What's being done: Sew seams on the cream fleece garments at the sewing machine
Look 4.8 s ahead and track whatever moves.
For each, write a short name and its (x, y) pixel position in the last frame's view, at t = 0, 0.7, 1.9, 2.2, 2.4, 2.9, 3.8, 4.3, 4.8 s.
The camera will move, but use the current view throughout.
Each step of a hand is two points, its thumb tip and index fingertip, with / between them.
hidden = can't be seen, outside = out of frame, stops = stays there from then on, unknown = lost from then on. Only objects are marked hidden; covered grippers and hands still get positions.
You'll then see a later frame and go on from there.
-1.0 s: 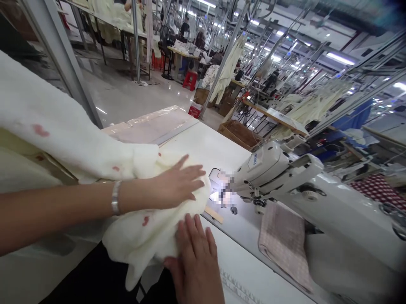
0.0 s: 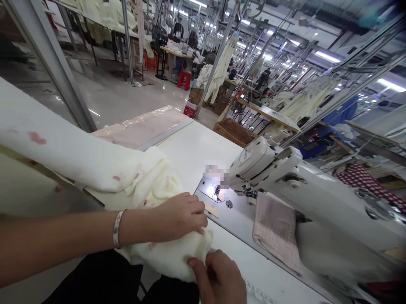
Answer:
cream fleece garment with pink hearts: (145, 182) (139, 182) (155, 168) (154, 165) (153, 175) (154, 176) (160, 170) (163, 169) (165, 170)
left hand: (203, 226)/(197, 222) (198, 227)/(200, 234) (205, 188)/(205, 191) (203, 181)/(209, 184) (207, 206)/(210, 197) (204, 220)/(207, 206) (210, 211)/(220, 199) (211, 207)/(211, 207) (209, 198)/(206, 204)

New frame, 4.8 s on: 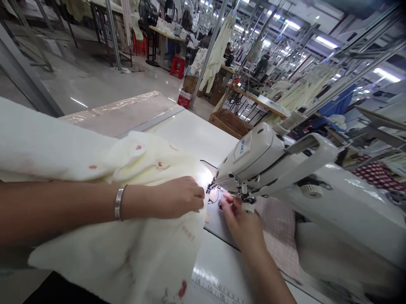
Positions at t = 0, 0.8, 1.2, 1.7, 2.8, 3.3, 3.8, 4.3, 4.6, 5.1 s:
cream fleece garment with pink hearts: (143, 169) (151, 156) (153, 152) (150, 152) (165, 143) (163, 148) (162, 150) stops
left hand: (198, 202)/(194, 208) (207, 183)/(214, 168) (188, 213)/(194, 200) (181, 213)/(179, 215) (203, 172)/(212, 170) (204, 200)/(204, 189) (203, 197)/(206, 190) (197, 200)/(199, 196) (198, 203)/(203, 197) (200, 198)/(210, 187)

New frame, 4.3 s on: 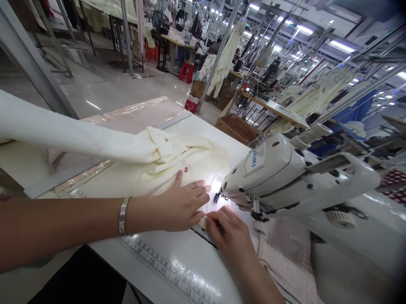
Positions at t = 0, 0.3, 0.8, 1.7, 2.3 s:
left hand: (203, 211)/(205, 206) (204, 214)/(209, 208) (206, 208)/(216, 197) (205, 209)/(201, 216) (213, 200)/(208, 203)
right hand: (211, 218)/(209, 222) (213, 223)/(211, 228) (215, 221)/(207, 217) (234, 209)/(225, 211) (229, 210)/(226, 209)

